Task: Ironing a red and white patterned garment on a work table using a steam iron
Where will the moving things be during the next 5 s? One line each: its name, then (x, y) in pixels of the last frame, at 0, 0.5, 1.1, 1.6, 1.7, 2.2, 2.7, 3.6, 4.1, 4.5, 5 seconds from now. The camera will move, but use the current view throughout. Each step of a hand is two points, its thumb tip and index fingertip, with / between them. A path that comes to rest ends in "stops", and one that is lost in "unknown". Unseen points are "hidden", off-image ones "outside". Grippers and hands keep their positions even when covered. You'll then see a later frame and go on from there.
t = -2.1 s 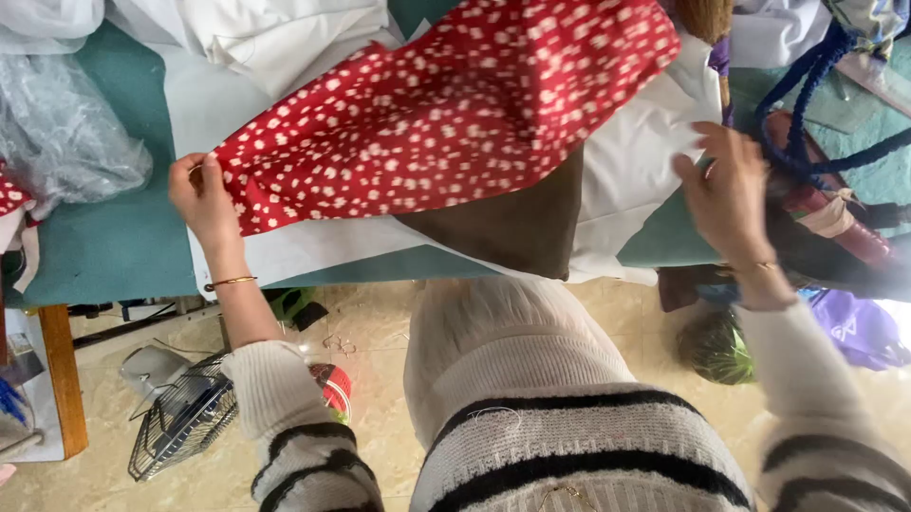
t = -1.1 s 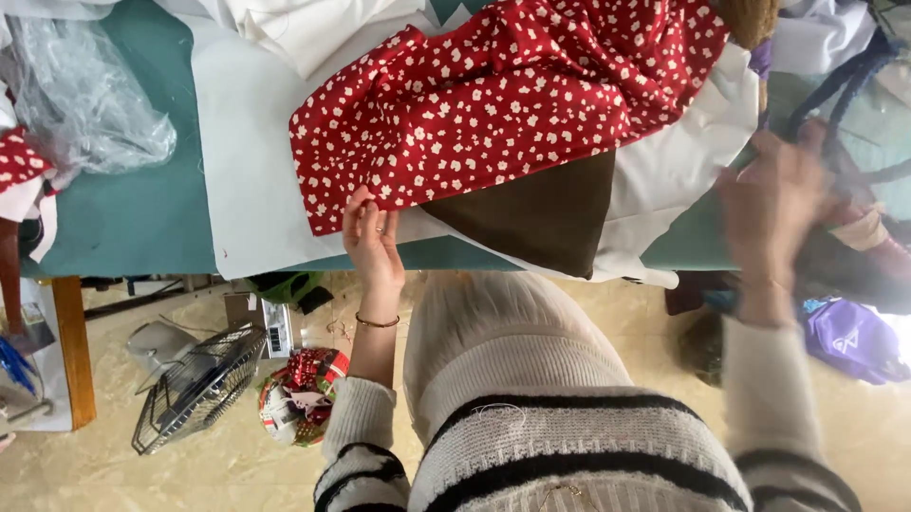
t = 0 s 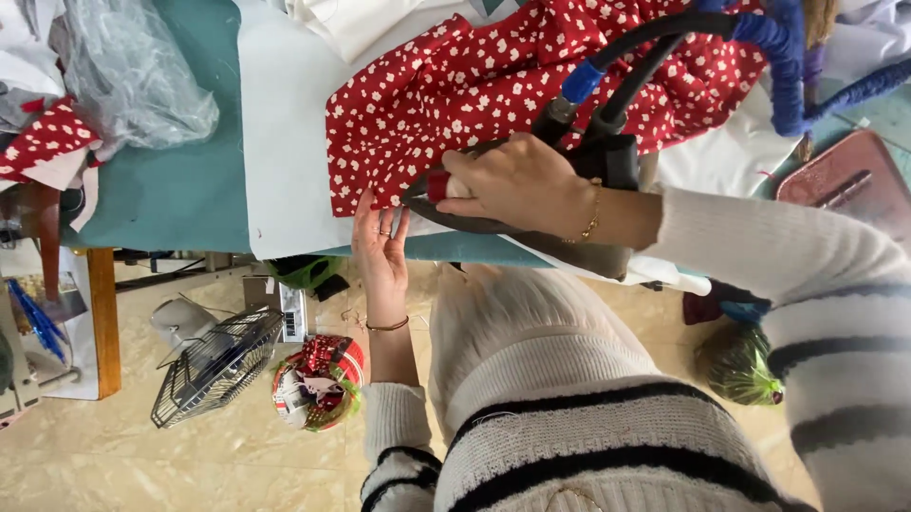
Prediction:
red and white floral garment: (505, 92) (529, 99) (506, 90) (532, 106) (518, 108) (484, 107) (459, 101) (484, 114) (494, 103) (456, 106) (471, 123)
steam iron with red handle: (520, 206) (654, 169) (533, 198) (685, 234) (704, 248) (687, 206) (516, 203) (832, 253) (906, 248) stops
left hand: (369, 211)/(370, 192) (369, 212)/(370, 195) (392, 211)/(392, 190) (343, 198)/(345, 168) (304, 199)/(305, 170) (291, 230)/(256, 211) (263, 221)/(234, 209) (434, 227)/(414, 203) (378, 199)/(381, 173) (300, 199)/(290, 173) (310, 191)/(294, 175)
right hand: (446, 212)/(464, 174) (637, 177)/(659, 136) (471, 198)/(488, 149) (659, 236)/(685, 220) (688, 251)/(707, 225) (675, 201)/(708, 163) (454, 207)/(475, 165) (840, 220)/(856, 213) (843, 157)/(849, 136) (629, 97)/(626, 102) (662, 180)/(665, 182)

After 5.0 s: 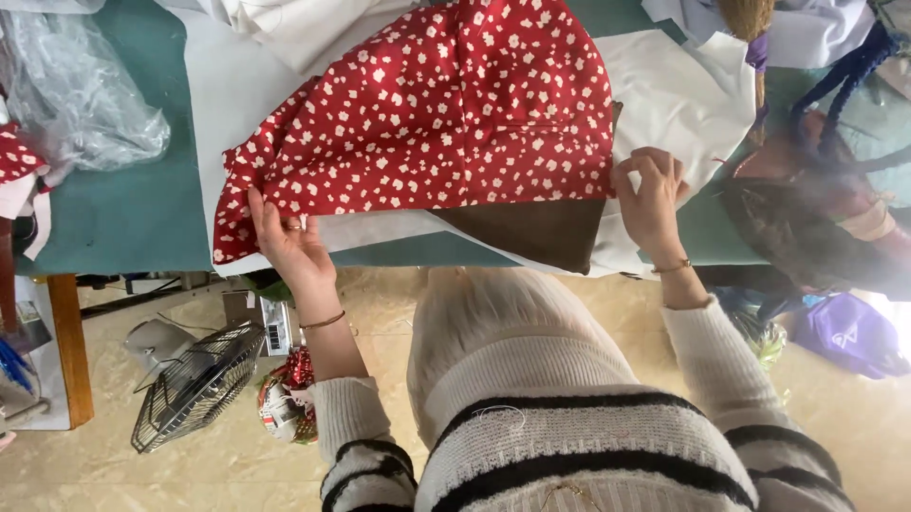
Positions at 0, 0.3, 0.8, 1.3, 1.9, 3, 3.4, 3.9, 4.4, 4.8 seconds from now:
red and white floral garment: (427, 128) (430, 126) (425, 124) (384, 141) (428, 133) (441, 137) (427, 132) stops
steam iron with red handle: (840, 220) (840, 220) (840, 220) (840, 220) (840, 220) (840, 220) (840, 220) (765, 227) (540, 139) (572, 199)
left hand: (267, 206)/(251, 191) (293, 216)/(253, 211) (531, 182)/(510, 119) (471, 119)/(470, 95) (545, 224)/(533, 185) (574, 200)/(565, 140) (519, 185)/(501, 131) (450, 186)/(432, 144) (425, 186)/(400, 146) (406, 176)/(389, 147)
right hand: (618, 173)/(621, 175) (615, 148)/(631, 125) (601, 130)/(612, 131) (593, 34)/(584, 44) (691, 110)/(625, 96) (631, 109)/(634, 80) (710, 199)/(770, 155) (766, 203)/(792, 176) (495, 129)/(524, 93) (544, 212)/(568, 173)

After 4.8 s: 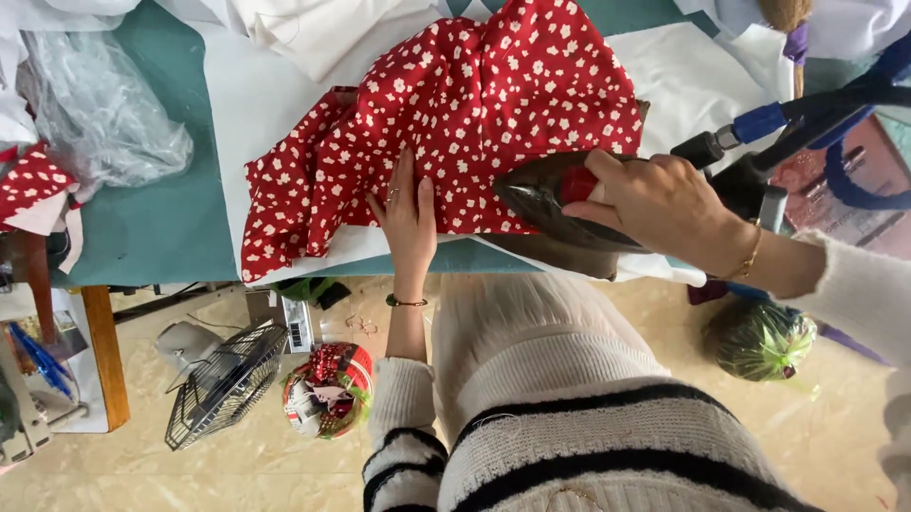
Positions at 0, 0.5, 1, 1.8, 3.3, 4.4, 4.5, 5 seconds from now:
red and white floral garment: (441, 135) (441, 135) (441, 135) (441, 135) (441, 135) (484, 132) (472, 133) (426, 119)
steam iron with red handle: (605, 206) (548, 149) (605, 233) (577, 160) (567, 227) (737, 290) (711, 262) (514, 211)
left hand: (428, 180)/(411, 150) (428, 183)/(408, 151) (454, 177)/(442, 138) (440, 163)/(426, 120) (414, 145)/(407, 111) (494, 150)/(493, 102) (464, 170)/(460, 132) (387, 191)/(376, 156)
right hand: (572, 216)/(598, 176) (495, 122)/(536, 101) (572, 245)/(610, 208) (547, 157)/(583, 134) (498, 257)/(531, 222) (714, 285)/(747, 260) (687, 263)/(726, 238) (448, 198)/(478, 137)

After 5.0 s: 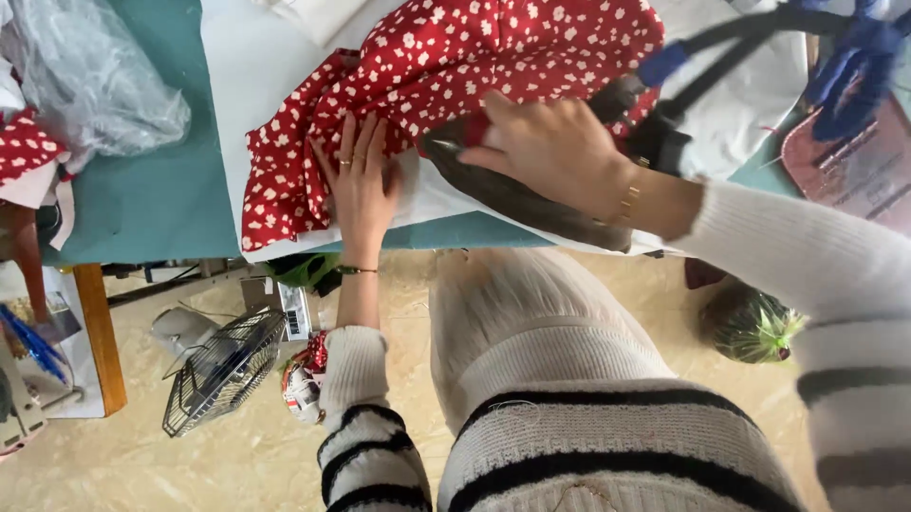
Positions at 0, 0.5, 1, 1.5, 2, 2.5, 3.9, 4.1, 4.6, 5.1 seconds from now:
red and white floral garment: (434, 85) (459, 97) (459, 99) (459, 99) (453, 102) (456, 117) (502, 166) (498, 158) (505, 162) (504, 150)
steam iron with red handle: (534, 171) (604, 194) (818, 251) (874, 205) (888, 203) stops
left hand: (393, 161)/(383, 123) (412, 110)/(424, 85) (503, 170)/(489, 114) (438, 183)/(433, 148) (420, 151)/(418, 132) (429, 206)/(445, 177) (549, 78)/(513, 65) (542, 88)/(522, 78) (527, 80)/(519, 76) (547, 174)/(553, 139)
right hand: (462, 162)/(494, 95) (549, 202)/(580, 159) (815, 212)/(832, 192) (904, 167)/(910, 137) (641, 157)/(663, 124) (636, 162)/(640, 166) (569, 234)/(569, 171) (567, 233)/(566, 170) (567, 217)/(577, 150) (568, 228)/(570, 163)

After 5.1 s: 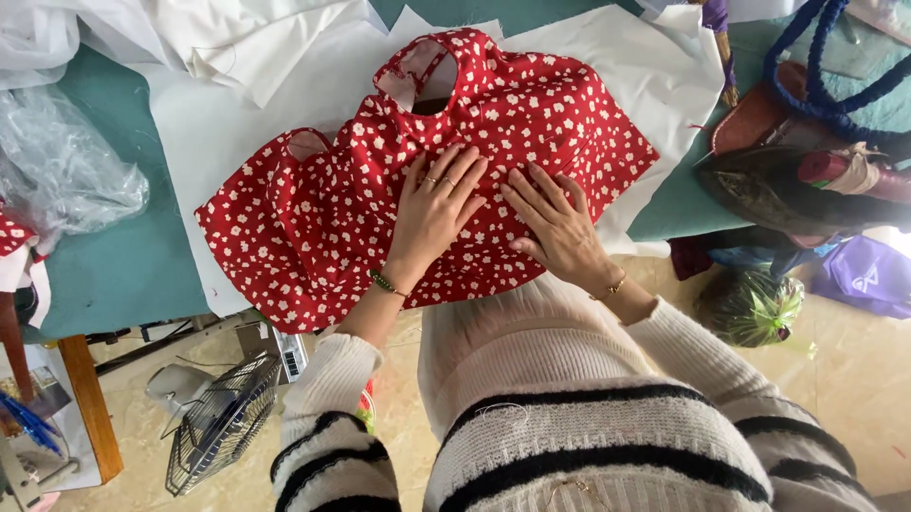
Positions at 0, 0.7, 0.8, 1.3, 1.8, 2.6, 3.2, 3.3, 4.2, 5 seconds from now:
red and white floral garment: (434, 185) (433, 175) (429, 178) (421, 187) (435, 190) (434, 188) (436, 185) (434, 184) (424, 179) (416, 190)
steam iron with red handle: (811, 188) (811, 188) (811, 188) (811, 188) (811, 188) (811, 188) (811, 188) (811, 188) (810, 185) (530, 201)
left hand: (486, 199)/(486, 166) (484, 215)/(489, 180) (489, 212)/(489, 182) (490, 193)/(477, 156) (456, 152)/(442, 113) (472, 155)/(450, 125) (467, 144)/(469, 99) (475, 168)/(476, 123) (498, 237)/(503, 196) (447, 119)/(429, 120)
right hand: (508, 250)/(502, 188) (513, 244)/(518, 191) (496, 235)/(502, 177) (492, 219)/(494, 168) (493, 229)/(490, 171) (487, 228)/(488, 168) (490, 226)/(491, 166) (492, 224)/(492, 166) (802, 191)/(840, 160) (506, 186)/(543, 163)

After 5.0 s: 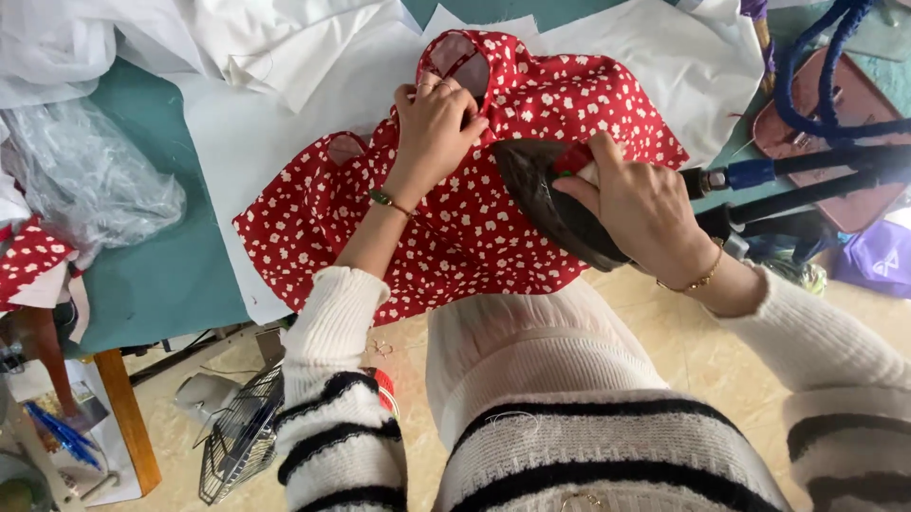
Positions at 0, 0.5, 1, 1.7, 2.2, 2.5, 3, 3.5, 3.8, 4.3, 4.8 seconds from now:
red and white floral garment: (455, 192) (456, 180) (442, 186) (459, 185) (460, 179) (444, 192) (463, 206) (469, 181) (462, 193) (470, 177) (478, 180)
steam iron with red handle: (584, 199) (616, 207) (564, 165) (582, 192) (594, 191) (525, 138) (562, 182) (607, 217) (535, 134) (619, 225) (820, 246)
left hand: (486, 119)/(468, 121) (482, 120)/(468, 99) (432, 113)/(427, 100) (466, 158)/(469, 136) (480, 159)/(471, 68) (413, 167)/(407, 116) (452, 186)/(456, 150) (458, 205)/(474, 187) (457, 206)/(476, 203) (487, 198)/(500, 183) (553, 233)/(556, 186)
right hand: (559, 185)/(596, 160) (607, 195)/(643, 180) (542, 151)/(576, 123) (565, 180)/(595, 164) (573, 189)/(610, 165) (480, 105)/(522, 64) (517, 147)/(557, 109) (570, 217)/(603, 177) (479, 83)/(516, 49) (575, 233)/(597, 191) (805, 225)/(809, 197)

